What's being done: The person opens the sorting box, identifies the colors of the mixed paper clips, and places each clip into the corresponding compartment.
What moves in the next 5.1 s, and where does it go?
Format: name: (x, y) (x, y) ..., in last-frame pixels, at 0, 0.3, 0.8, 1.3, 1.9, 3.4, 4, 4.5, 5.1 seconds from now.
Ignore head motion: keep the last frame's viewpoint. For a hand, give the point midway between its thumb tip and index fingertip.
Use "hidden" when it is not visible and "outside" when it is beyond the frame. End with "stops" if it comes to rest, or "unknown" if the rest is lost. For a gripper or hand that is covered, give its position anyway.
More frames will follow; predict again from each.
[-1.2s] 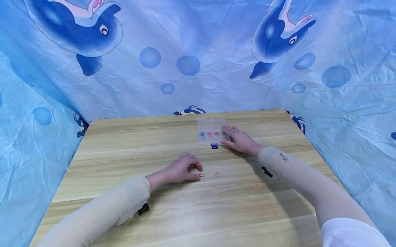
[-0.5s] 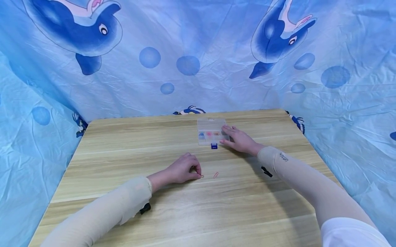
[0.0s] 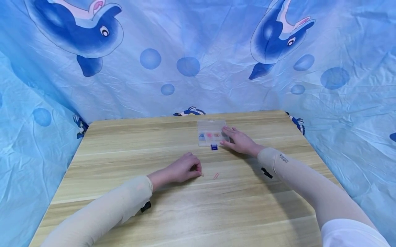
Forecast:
orange paper clip: (202, 175) (205, 161) (213, 136) (217, 134) (216, 134) hidden hidden hidden hidden
left hand: (196, 175) (200, 163) (209, 139) (212, 133) (211, 132) (214, 171) (214, 176) stops

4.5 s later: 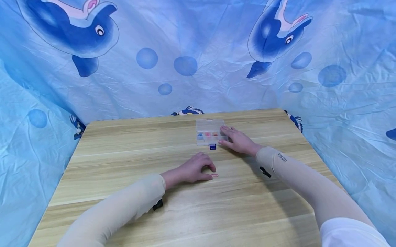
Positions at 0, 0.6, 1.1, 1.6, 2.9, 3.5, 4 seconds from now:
pink paper clip: (215, 175) (215, 175) (215, 175) (214, 176) (209, 133) hidden hidden
left hand: (210, 176) (211, 174) (211, 176) (211, 177) (205, 136) stops

